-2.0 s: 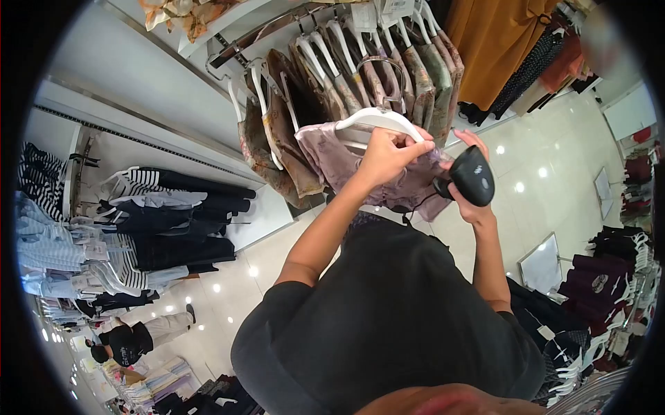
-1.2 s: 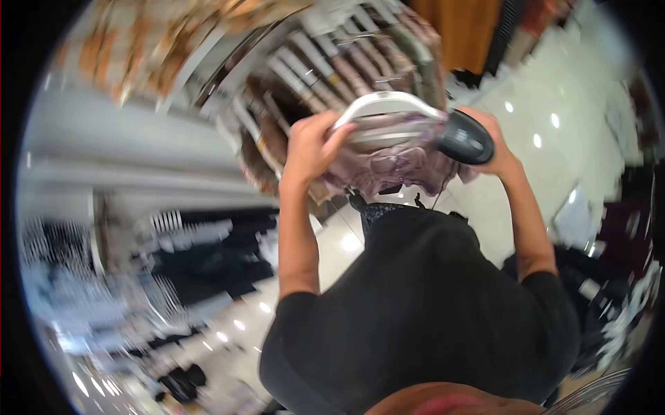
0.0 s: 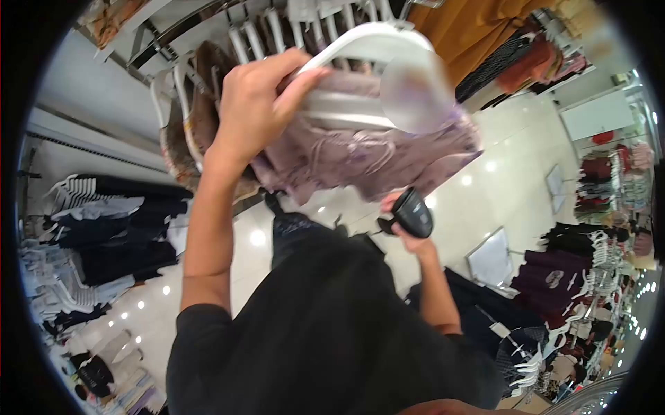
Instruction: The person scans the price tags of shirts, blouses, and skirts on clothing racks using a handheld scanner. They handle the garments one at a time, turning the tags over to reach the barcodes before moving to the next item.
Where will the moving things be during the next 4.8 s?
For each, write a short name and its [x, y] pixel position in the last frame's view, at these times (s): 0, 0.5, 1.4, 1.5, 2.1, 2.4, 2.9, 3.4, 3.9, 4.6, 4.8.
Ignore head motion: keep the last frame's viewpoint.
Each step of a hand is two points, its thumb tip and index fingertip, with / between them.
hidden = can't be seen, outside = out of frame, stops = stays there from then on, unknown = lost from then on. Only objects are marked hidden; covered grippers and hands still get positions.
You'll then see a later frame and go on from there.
black handheld barcode scanner: [412, 214] [397, 191] [406, 158] [399, 164] [387, 185] [386, 169] [402, 202] [377, 194] [388, 192] [414, 263] [378, 220]
mauve floral blouse on white hanger: [359, 140] [344, 139] [336, 127] [343, 125] [362, 156] [347, 148] [360, 143] [399, 148] [375, 144] [389, 176] [403, 180]
left hand: [314, 67]/[311, 66] [324, 4]/[305, 16] [303, 20]/[287, 30] [305, 13]/[286, 25] [310, 4]/[294, 20] outside/[281, 16] outside/[292, 3] outside outside/[328, 0] [364, 90]/[344, 89] [359, 122]/[343, 122]
right hand: [388, 224]/[389, 200] [381, 198]/[396, 180] [391, 170]/[391, 159] [388, 176]/[392, 169] [376, 181]/[381, 158] [372, 177]/[378, 165] [387, 210]/[390, 200] [363, 200]/[362, 193] [378, 196]/[374, 185] [401, 261]/[399, 232] [390, 230]/[392, 203]

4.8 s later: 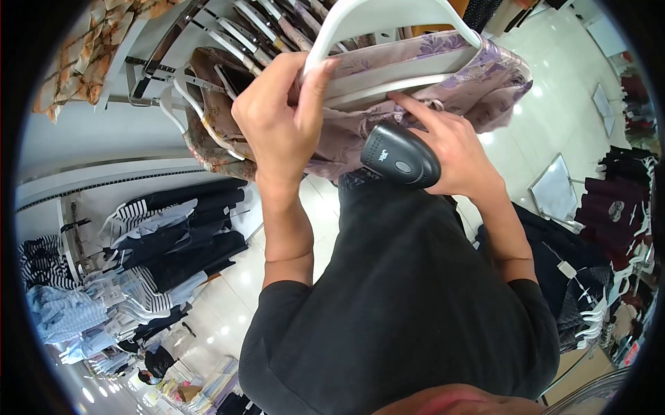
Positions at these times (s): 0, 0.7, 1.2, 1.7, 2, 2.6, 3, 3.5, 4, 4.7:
black handheld barcode scanner: [400, 156] [415, 199] [504, 197] [439, 170] [403, 165] [347, 122] [308, 120] [233, 70] [234, 82] [289, 195]
mauve floral blouse on white hanger: [400, 104] [403, 135] [392, 152] [367, 165] [343, 154] [309, 130] [302, 134] [279, 106] [261, 97] [270, 102]
left hand: [328, 61]/[315, 67] [347, 97]/[331, 92] [358, 137]/[343, 134] [334, 153]/[314, 146] [310, 125]/[293, 115] [321, 192]/[324, 183] [293, 195]/[297, 186] [281, 200]/[282, 190] [267, 202]/[267, 191] [266, 185]/[260, 167]
right hand: [416, 164]/[411, 134] [408, 183]/[408, 165] [460, 200]/[456, 178] [432, 211]/[414, 191] [387, 201]/[378, 187] [333, 142]/[330, 128] [297, 140]/[295, 126] [230, 93]/[231, 78] [223, 94]/[225, 78] [282, 210]/[286, 205]

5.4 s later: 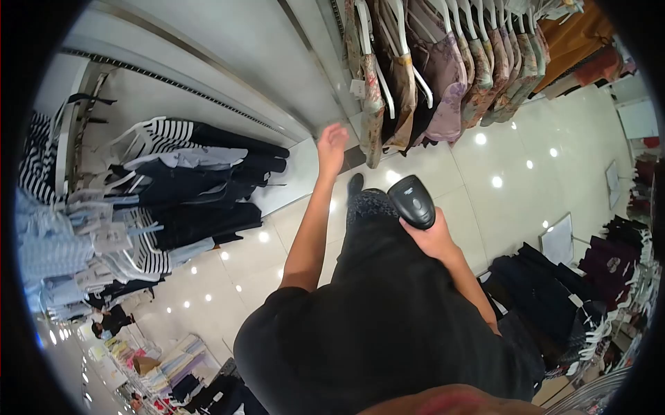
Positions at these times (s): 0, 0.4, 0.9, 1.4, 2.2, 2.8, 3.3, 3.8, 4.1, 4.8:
black handheld barcode scanner: [412, 202] [373, 172] [352, 134] [333, 132] [324, 130] [357, 146] [481, 186] [543, 201] [567, 171] [599, 140]
white price tags of green floral blouse: [357, 89] [357, 89] [334, 103] [330, 94] [327, 95] [339, 109] hidden hidden hidden hidden
left hand: [346, 133]/[341, 126] [349, 87]/[342, 78] [335, 86]/[355, 94] [331, 79]/[351, 91] [326, 78]/[349, 94] [341, 104]/[349, 109] [437, 175]/[433, 168] [519, 134]/[518, 129] [543, 122]/[540, 119] [571, 124]/[565, 123]
right hand: [403, 222]/[404, 214] [365, 190]/[367, 179] [337, 151]/[343, 146] [322, 145]/[330, 140] [314, 145]/[324, 143] [353, 163]/[361, 160] [475, 200]/[477, 193] [539, 209]/[536, 207] [563, 176]/[561, 176] [598, 141]/[597, 141]

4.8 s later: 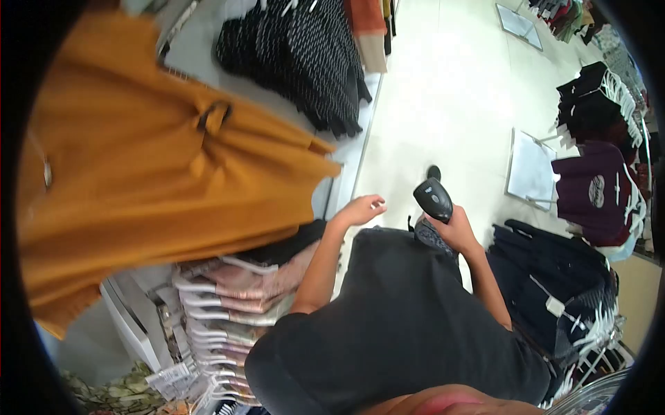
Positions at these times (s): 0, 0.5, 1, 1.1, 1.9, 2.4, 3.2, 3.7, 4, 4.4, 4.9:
black handheld barcode scanner: [433, 199] [491, 80] [453, 3] outside outside outside outside outside outside outside outside
left hand: [385, 209]/[382, 202] [436, 73]/[434, 74] [412, 16]/[412, 16] outside outside outside outside outside outside outside outside
right hand: [428, 217]/[430, 208] [494, 91]/[492, 87] [456, 8]/[458, 10] outside outside outside outside outside outside outside outside

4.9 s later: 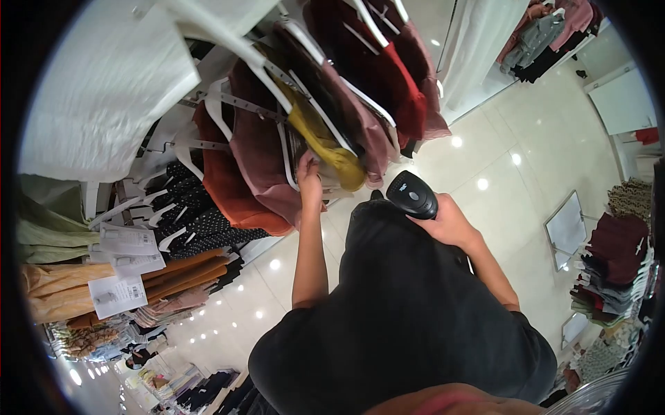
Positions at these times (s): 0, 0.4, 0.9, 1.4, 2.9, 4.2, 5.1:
black handheld barcode scanner: [412, 195] [467, 190] [539, 202] [573, 171] [594, 52] [584, 14] [581, 10]
left hand: [314, 165]/[313, 149] [376, 182]/[360, 166] [488, 147]/[485, 138] [512, 50]/[506, 43] [567, 49]/[566, 50] outside outside
right hand: [410, 217]/[409, 203] [467, 211]/[463, 200] [534, 220]/[531, 209] [565, 178]/[565, 179] [597, 60]/[593, 53] [585, 19]/[580, 9] [583, 15]/[579, 7]

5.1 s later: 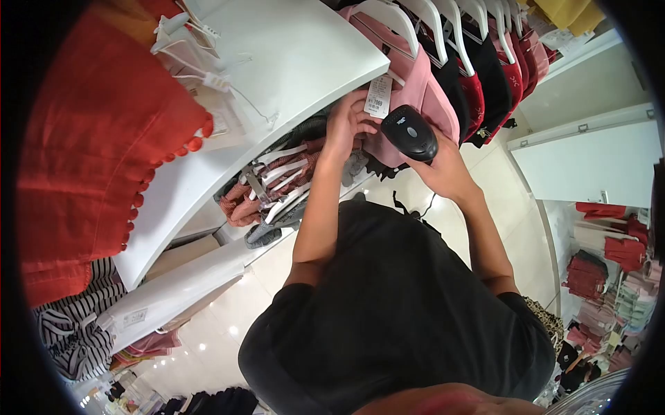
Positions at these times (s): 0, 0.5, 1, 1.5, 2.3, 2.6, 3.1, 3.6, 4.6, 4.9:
black handheld barcode scanner: [409, 134] [419, 139] [506, 204] [536, 206] [555, 86] [535, 107] [553, 130] [556, 149] [535, 224] [520, 193]
left hand: [357, 97]/[372, 93] [373, 100]/[389, 100] [428, 185]/[431, 188] [513, 145]/[513, 145] [537, 60]/[527, 40] [522, 78]/[523, 64] [492, 121]/[482, 108] [508, 190]/[502, 186] [483, 255]/[475, 247] [495, 230]/[490, 224]
right hand: [407, 156]/[409, 126] [424, 161]/[424, 141] [501, 222]/[500, 220] [528, 216]/[527, 214] [552, 105]/[554, 94] [537, 123]/[533, 118] [555, 143]/[551, 138] [556, 162]/[555, 161] [533, 240]/[531, 238] [520, 211]/[518, 208]

